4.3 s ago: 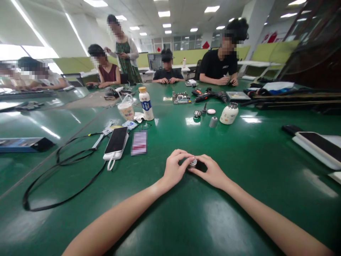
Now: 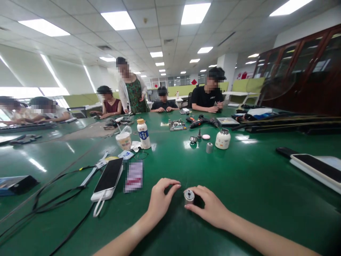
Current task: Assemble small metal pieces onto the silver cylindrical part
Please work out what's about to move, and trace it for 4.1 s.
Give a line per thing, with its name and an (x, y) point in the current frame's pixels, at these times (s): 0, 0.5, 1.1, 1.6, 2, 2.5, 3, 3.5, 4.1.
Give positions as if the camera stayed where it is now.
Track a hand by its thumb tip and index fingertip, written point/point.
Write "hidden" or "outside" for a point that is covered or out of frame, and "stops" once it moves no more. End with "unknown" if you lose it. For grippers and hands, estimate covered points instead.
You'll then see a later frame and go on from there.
silver cylindrical part: (189, 197) (188, 187) stops
left hand: (179, 186)/(181, 185) (188, 182)/(190, 181) (188, 183)/(191, 182) (188, 182)/(192, 180) (192, 193)/(191, 184) (191, 195)/(191, 183) (192, 194)/(193, 183) (191, 194)/(192, 187) (190, 183)/(191, 182)
right hand: (187, 206)/(186, 194) (187, 195)/(185, 187) (189, 194)/(185, 185) (191, 196)/(186, 182) (187, 183)/(185, 184) (205, 181)/(201, 176) (192, 178)/(190, 176) (190, 184)/(185, 178) (189, 194)/(184, 181)

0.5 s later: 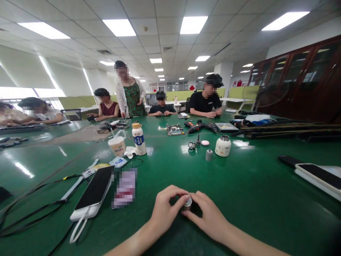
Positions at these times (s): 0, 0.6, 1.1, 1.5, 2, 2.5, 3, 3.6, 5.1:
left hand: (186, 197)/(189, 196) (186, 198)/(190, 197) (187, 197)/(191, 194) (191, 210)/(189, 199) (190, 213)/(190, 198) (191, 212)/(192, 198) (190, 211)/(191, 203) (188, 199)/(190, 197) (191, 213)/(187, 189)
right hand: (185, 213)/(183, 202) (188, 211)/(183, 201) (190, 214)/(184, 196) (186, 199)/(183, 199) (205, 195)/(201, 188) (191, 193)/(189, 191) (189, 200)/(183, 193) (188, 212)/(182, 195) (197, 215)/(186, 189)

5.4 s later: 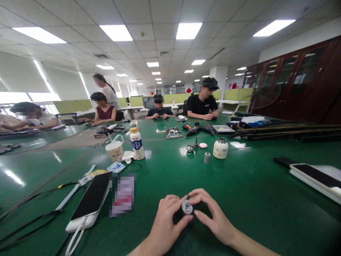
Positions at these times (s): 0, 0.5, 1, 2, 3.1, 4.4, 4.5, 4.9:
left hand: (191, 217)/(191, 200) (191, 216)/(192, 203) (191, 217)/(191, 202) (192, 216)/(192, 204) (191, 216)/(190, 198) (191, 217)/(191, 198) (191, 218)/(189, 195) (188, 204)/(189, 202)
right hand: (196, 211)/(192, 207) (188, 200)/(185, 200) (191, 188)/(189, 189) (188, 203)/(187, 203) (195, 188)/(198, 188) (195, 197)/(197, 190) (195, 201)/(196, 189) (190, 219)/(184, 201)

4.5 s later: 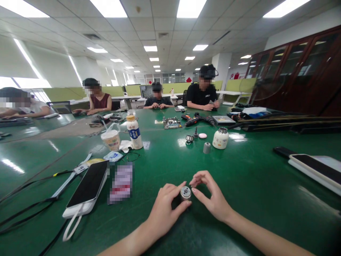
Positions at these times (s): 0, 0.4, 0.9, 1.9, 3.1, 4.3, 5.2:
silver cylindrical part: (185, 194) (187, 196) (186, 195) (188, 198) (186, 196) (189, 214) (187, 250)
left hand: (190, 205)/(188, 183) (187, 192)/(188, 190) (185, 184)/(186, 185) (189, 195)/(190, 191) (187, 194)/(188, 193) (187, 212)/(188, 204) (186, 251)/(187, 238)
right hand: (195, 189)/(195, 178) (190, 206)/(184, 189) (187, 206)/(183, 192) (186, 206)/(190, 199) (185, 202)/(188, 196) (188, 224)/(187, 210) (186, 255)/(188, 241)

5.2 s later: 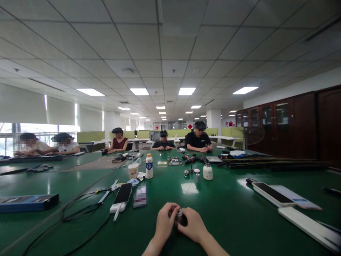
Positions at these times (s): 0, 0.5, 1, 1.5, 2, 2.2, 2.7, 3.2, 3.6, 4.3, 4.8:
left hand: (178, 206)/(179, 207) (181, 208)/(180, 211) (179, 209)/(181, 211) (180, 210)/(180, 210) (180, 210)/(180, 210) (180, 210)/(180, 210) (180, 210)/(180, 210) (180, 206)/(180, 208) (172, 212)/(171, 213) (181, 208)/(182, 207) (186, 209)/(183, 207)

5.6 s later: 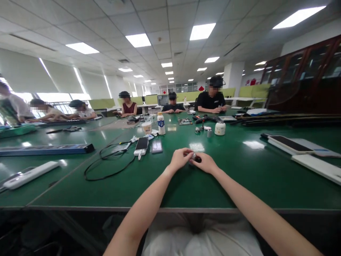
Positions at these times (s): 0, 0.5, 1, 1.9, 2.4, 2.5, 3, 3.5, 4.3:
left hand: (193, 153)/(194, 152) (193, 154)/(193, 152) (193, 155)/(192, 155) (190, 150)/(190, 150) (183, 158)/(182, 155) (184, 157)/(182, 156) (193, 156)/(194, 156) (194, 157)/(194, 156) (187, 159)/(187, 159)

